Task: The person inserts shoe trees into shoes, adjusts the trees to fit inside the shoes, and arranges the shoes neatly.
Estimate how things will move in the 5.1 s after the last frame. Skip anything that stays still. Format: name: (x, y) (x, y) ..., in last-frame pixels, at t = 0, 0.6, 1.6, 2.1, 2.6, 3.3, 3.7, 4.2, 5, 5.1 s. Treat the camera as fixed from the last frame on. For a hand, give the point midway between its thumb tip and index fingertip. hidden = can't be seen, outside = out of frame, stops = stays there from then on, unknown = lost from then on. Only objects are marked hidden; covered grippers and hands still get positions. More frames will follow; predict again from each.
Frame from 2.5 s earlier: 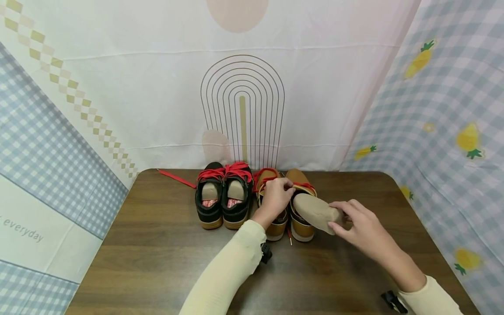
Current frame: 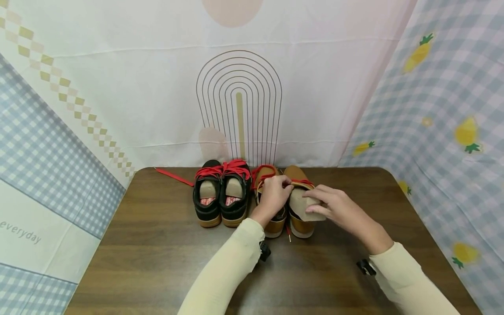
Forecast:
right hand: (306, 204) (302, 203) (300, 197) (300, 196) (300, 196) (302, 188) stops

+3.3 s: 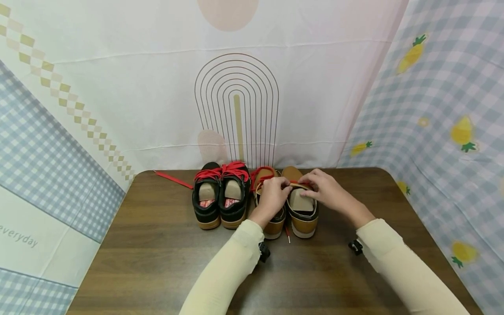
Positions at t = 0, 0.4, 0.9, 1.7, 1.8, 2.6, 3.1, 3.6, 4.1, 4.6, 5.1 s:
left hand: (294, 185) (294, 185) (294, 186) (294, 186) (293, 186) (294, 186) (293, 186) (294, 186) (274, 178) (261, 193) (262, 194)
right hand: (301, 189) (300, 189) (300, 190) (297, 190) (297, 190) (300, 191) (299, 189) (299, 189) (308, 185) (311, 192) (308, 194)

